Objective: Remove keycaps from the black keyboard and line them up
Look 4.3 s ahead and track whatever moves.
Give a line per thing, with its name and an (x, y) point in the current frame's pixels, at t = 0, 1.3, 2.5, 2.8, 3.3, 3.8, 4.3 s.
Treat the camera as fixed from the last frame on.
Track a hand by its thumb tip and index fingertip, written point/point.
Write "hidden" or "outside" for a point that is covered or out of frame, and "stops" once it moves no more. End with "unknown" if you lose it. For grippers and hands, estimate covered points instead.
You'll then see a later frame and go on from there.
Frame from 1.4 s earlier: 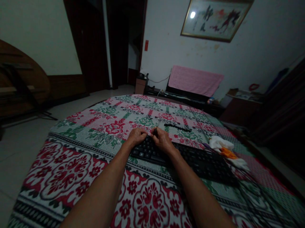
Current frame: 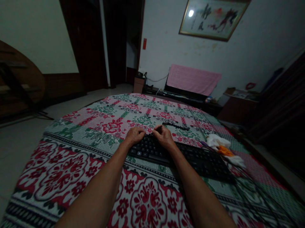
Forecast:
small black-handled screwdriver: (158, 129) (157, 129) (172, 118) (168, 117) (168, 119) stops
black keycap: hidden (151, 134) (167, 120) (163, 122) (162, 124) stops
right hand: (153, 131)/(155, 130) (153, 132)/(154, 131) (168, 120)/(169, 119) (165, 119)/(166, 118) (165, 121)/(166, 119) (164, 121)/(164, 120) (163, 122)/(163, 121)

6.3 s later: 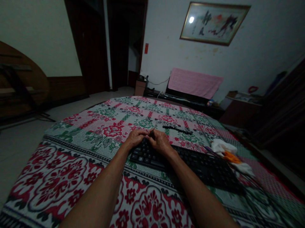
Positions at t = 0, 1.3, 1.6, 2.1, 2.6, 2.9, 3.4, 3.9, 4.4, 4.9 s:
small black-handled screwdriver: (152, 134) (169, 125) (169, 121) (167, 122) (167, 122) (164, 125) (168, 127) (161, 126) (164, 126) (186, 135)
black keycap: hidden hidden hidden hidden hidden (147, 131) (147, 131) (153, 131) (151, 130) (162, 129)
left hand: (145, 137)/(149, 136) (143, 137)/(148, 135) (143, 137)/(148, 135) (143, 137)/(148, 135) (144, 137)/(148, 135) (152, 134)/(151, 128) (150, 133)/(152, 129) (153, 133)/(155, 129) (151, 134)/(153, 131) (160, 131)/(162, 129)
right hand: (149, 137)/(148, 136) (165, 125)/(165, 125) (166, 121)/(167, 122) (164, 124)/(165, 123) (164, 124)/(165, 123) (159, 125)/(160, 125) (162, 127)/(163, 127) (154, 129)/(156, 136) (158, 128)/(159, 135) (182, 135)/(181, 139)

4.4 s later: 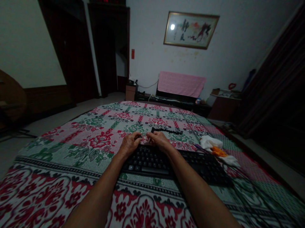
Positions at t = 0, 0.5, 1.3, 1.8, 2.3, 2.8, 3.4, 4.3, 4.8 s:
small black-handled screwdriver: (153, 129) (176, 135) (174, 134) (174, 135) (174, 136) (156, 131) (136, 137) (135, 134) (149, 125)
black keycap: (141, 136) (152, 132) (152, 129) stops
black keycap: hidden hidden hidden hidden hidden hidden hidden (129, 141) (144, 130)
left hand: (141, 139)/(143, 136) (151, 135)/(152, 133) (153, 130)/(153, 128) (147, 129)/(148, 128) (131, 140)/(133, 137) (129, 142)/(132, 136) (128, 143)/(132, 136) (131, 141)/(133, 136) (128, 141)/(133, 135)
right hand: (147, 132)/(149, 139) (172, 136)/(171, 140) (171, 137)/(171, 140) (172, 138)/(171, 140) (172, 137)/(172, 140) (150, 134)/(150, 132) (132, 140)/(132, 138) (132, 138)/(132, 137) (144, 128)/(145, 128)

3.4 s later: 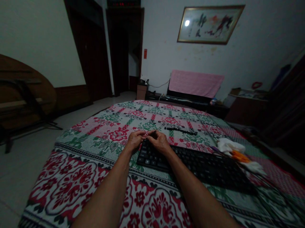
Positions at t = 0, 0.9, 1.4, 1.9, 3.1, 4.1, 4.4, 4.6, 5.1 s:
small black-handled screwdriver: (152, 134) (150, 131) (163, 124) (166, 121) (189, 136) (195, 144) (198, 144) (187, 139) (155, 136)
black keycap: hidden (145, 137) (159, 128) stops
right hand: (148, 136)/(148, 135) (147, 135)/(147, 134) (159, 126)/(159, 126) (163, 123)/(163, 123) (185, 139)/(185, 137) (192, 146)/(191, 144) (194, 144)/(193, 142) (182, 141)/(182, 140) (150, 138)/(150, 137)

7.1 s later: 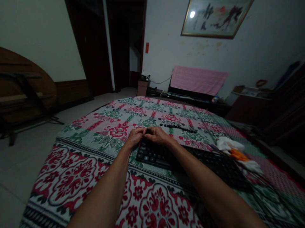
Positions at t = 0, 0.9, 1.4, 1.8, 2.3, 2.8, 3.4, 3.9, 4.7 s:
small black-handled screwdriver: (148, 131) (148, 128) (149, 130) (150, 129) (156, 127) (148, 136) (161, 124) (160, 124) (166, 121)
black keycap: hidden hidden hidden hidden hidden (143, 140) (157, 126) stops
right hand: (146, 136)/(143, 136) (145, 135)/(144, 135) (146, 135)/(144, 135) (146, 134)/(146, 134) (156, 131)/(152, 133) (145, 141)/(146, 141) (158, 127)/(158, 126) (159, 126)/(158, 125) (162, 121)/(162, 122)

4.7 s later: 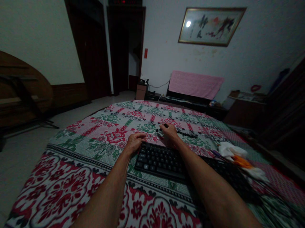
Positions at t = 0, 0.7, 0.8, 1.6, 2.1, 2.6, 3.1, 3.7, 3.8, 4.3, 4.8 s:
small black-handled screwdriver: (165, 125) (160, 133) (157, 135) (152, 139) (150, 140) (151, 138) (153, 136) (157, 135) (157, 135) (162, 132) (156, 138)
left hand: (144, 141)/(147, 135) (144, 141)/(147, 135) (144, 141)/(147, 136) (145, 141)/(147, 136) (145, 141)/(148, 136) (146, 141)/(149, 137) (143, 141)/(149, 137) (151, 144)/(153, 141) (150, 144)/(153, 143) (151, 141)/(152, 137) (151, 139)/(152, 139)
right hand: (161, 126)/(161, 127) (156, 135)/(155, 135) (153, 139)/(152, 137) (151, 143)/(146, 143) (149, 144)/(145, 144) (149, 142)/(145, 142) (151, 140)/(148, 140) (154, 138)/(152, 137) (154, 138)/(153, 137) (160, 136)/(157, 136) (154, 140)/(151, 137)

